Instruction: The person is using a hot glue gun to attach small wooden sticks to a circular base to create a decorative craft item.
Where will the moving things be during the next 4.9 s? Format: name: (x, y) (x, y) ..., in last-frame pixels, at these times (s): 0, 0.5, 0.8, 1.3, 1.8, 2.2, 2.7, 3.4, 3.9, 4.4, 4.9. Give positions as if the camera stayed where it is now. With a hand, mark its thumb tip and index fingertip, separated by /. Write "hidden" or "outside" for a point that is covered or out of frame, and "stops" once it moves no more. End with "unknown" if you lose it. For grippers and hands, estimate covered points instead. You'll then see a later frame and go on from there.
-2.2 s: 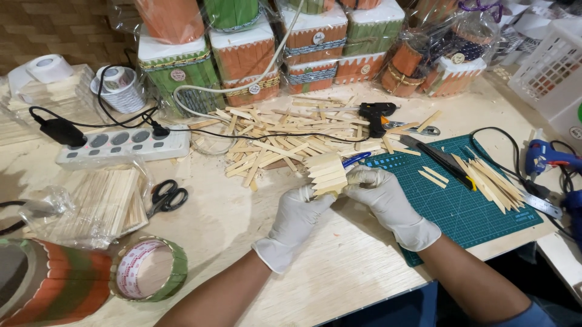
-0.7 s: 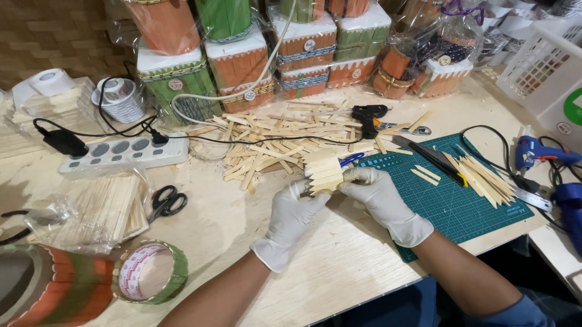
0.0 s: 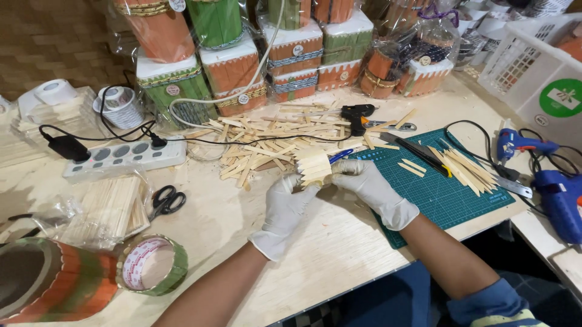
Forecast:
tape-roll ring with wooden sticks: (312, 167) (311, 192) (324, 199) (322, 205) stops
black hot glue gun: (356, 115) (356, 115) (356, 115) (356, 115) (356, 115) (355, 112) (356, 113) (363, 95) (315, 126) stops
small pointed wooden stick: (411, 170) (411, 170) (411, 170) (395, 140) (298, 136) (280, 130) (286, 130) (282, 129) stops
left hand: (323, 184)/(316, 181) (327, 212)/(324, 206) (342, 227)/(341, 221) (321, 166)/(319, 168) (301, 142)/(292, 136) (281, 139)/(279, 130) (285, 142)/(284, 134) (284, 141)/(280, 133) (283, 141)/(282, 138) stops
right hand: (325, 183)/(327, 180) (415, 141)/(411, 145) (418, 178)/(422, 173) (394, 149)/(394, 149) (297, 143)/(297, 143) (342, 123)/(365, 116) (345, 125)/(366, 120) (349, 113)/(349, 107) (313, 140)/(321, 150) (311, 138)/(320, 153) (308, 138)/(317, 146)

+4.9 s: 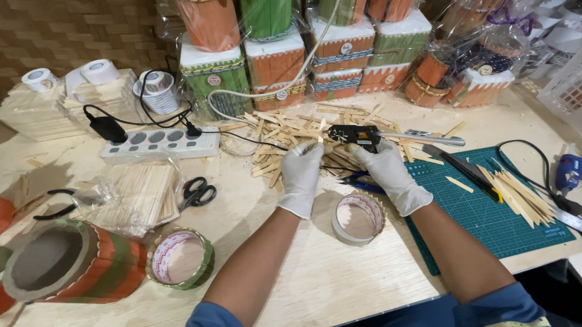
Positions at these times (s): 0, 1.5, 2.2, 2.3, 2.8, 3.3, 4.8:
black hot glue gun: (355, 135) (348, 151) (357, 140) (355, 140) (358, 134) stops
right hand: (349, 146)/(358, 155) (346, 154)/(346, 145) (345, 146)/(352, 139) (346, 148)/(351, 141) (352, 147)/(362, 167) (349, 144)/(361, 169) (361, 147)/(363, 135)

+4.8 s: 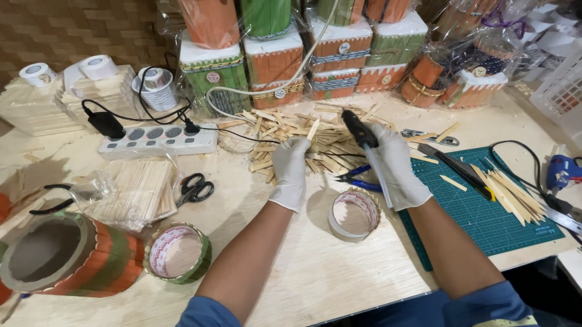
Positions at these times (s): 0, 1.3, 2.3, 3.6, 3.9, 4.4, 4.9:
tape-roll ring with wooden sticks: (354, 214) (354, 214) (354, 229) (354, 235) (354, 236) (355, 239) (361, 242)
black hot glue gun: (360, 131) (396, 128) stops
small pointed wooden stick: (313, 130) (375, 140) (403, 263) (358, 248) (357, 249) (360, 252) (363, 257)
left hand: (312, 144)/(314, 145) (368, 162)/(368, 158) (363, 260)/(334, 264) (367, 266)/(338, 271) (364, 267)/(354, 274) (362, 257)/(365, 268) (371, 267)/(365, 280)
right hand: (359, 145)/(361, 133) (369, 155)/(366, 148) (402, 270)/(414, 269) (373, 252)/(382, 284) (371, 254)/(380, 256) (398, 257)/(390, 253) (375, 263)/(380, 271)

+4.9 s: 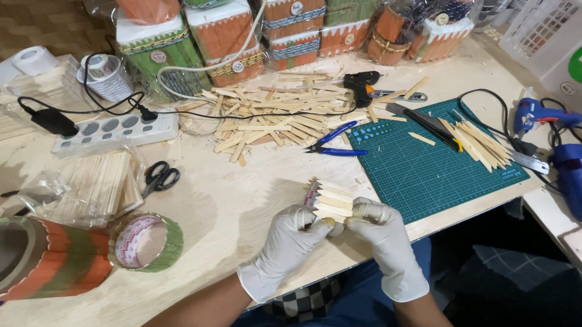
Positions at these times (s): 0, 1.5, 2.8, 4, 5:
tape-roll ring with wooden sticks: (329, 203) (335, 200) (334, 199) (329, 113) (335, 113)
small pointed wooden stick: (330, 216) (330, 216) (335, 216) (337, 126) (337, 127)
left hand: (336, 224)/(331, 237) (331, 219)/(336, 214) (336, 223)/(342, 210) (339, 133)/(327, 125) (338, 138)/(328, 130)
right hand: (344, 220)/(349, 228) (351, 222)/(351, 210) (346, 226)/(346, 219) (331, 129)/(337, 131) (332, 131)/(338, 123)

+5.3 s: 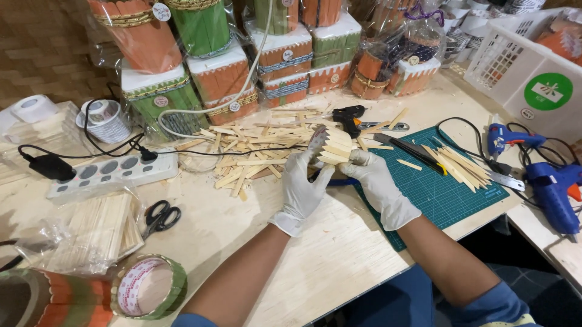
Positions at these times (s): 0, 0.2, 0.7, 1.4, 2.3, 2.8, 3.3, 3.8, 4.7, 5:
tape-roll ring with wooden sticks: (331, 146) (333, 143) (330, 145) (341, 185) (330, 223) (326, 216) stops
black hot glue gun: (347, 116) (347, 116) (347, 116) (347, 116) (347, 116) (347, 116) (347, 116) (348, 115) (372, 101) (343, 118)
small pointed wooden stick: (409, 164) (409, 164) (409, 164) (409, 164) (367, 155) (343, 149) (310, 145) (294, 151) (299, 145) (287, 136)
left hand: (336, 166)/(322, 152) (324, 155)/(308, 138) (328, 166)/(323, 163) (360, 206)/(360, 205) (360, 219)/(327, 213) (311, 157)/(311, 144) (308, 157)/(304, 151) (299, 157)/(300, 152) (295, 150)/(292, 145) (289, 147)/(286, 144)
right hand: (331, 165)/(335, 161) (336, 162)/(337, 157) (337, 163)/(336, 157) (358, 150)/(357, 151) (419, 167)/(415, 166) (341, 158)/(341, 151) (310, 149)/(309, 141) (337, 128)/(362, 117) (357, 129)/(356, 119) (338, 130)/(335, 142)

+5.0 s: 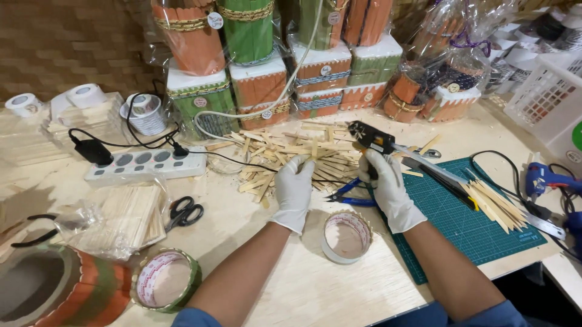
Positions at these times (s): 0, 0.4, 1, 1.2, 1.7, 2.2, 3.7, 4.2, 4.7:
black hot glue gun: (373, 139) (350, 154) (348, 154) (348, 154) (349, 153) (349, 154) (361, 143) (382, 136) (382, 145)
small pointed wooden stick: (315, 151) (310, 152) (315, 152) (316, 150) (317, 147) (317, 146) (317, 150) (341, 175) (345, 164)
left hand: (315, 162)/(312, 158) (317, 159)/(315, 159) (318, 163)/(315, 163) (319, 163)/(315, 163) (320, 166)/(316, 166) (319, 166)/(316, 165) (317, 167)/(315, 169) (339, 178)/(338, 175) (338, 170)/(339, 165)
right hand: (367, 151)/(363, 163) (344, 166)/(346, 180) (346, 165)/(353, 176) (348, 163)/(354, 176) (344, 159)/(353, 178) (346, 160)/(355, 176) (350, 152)/(355, 162) (375, 152)/(391, 144) (365, 159)/(361, 153)

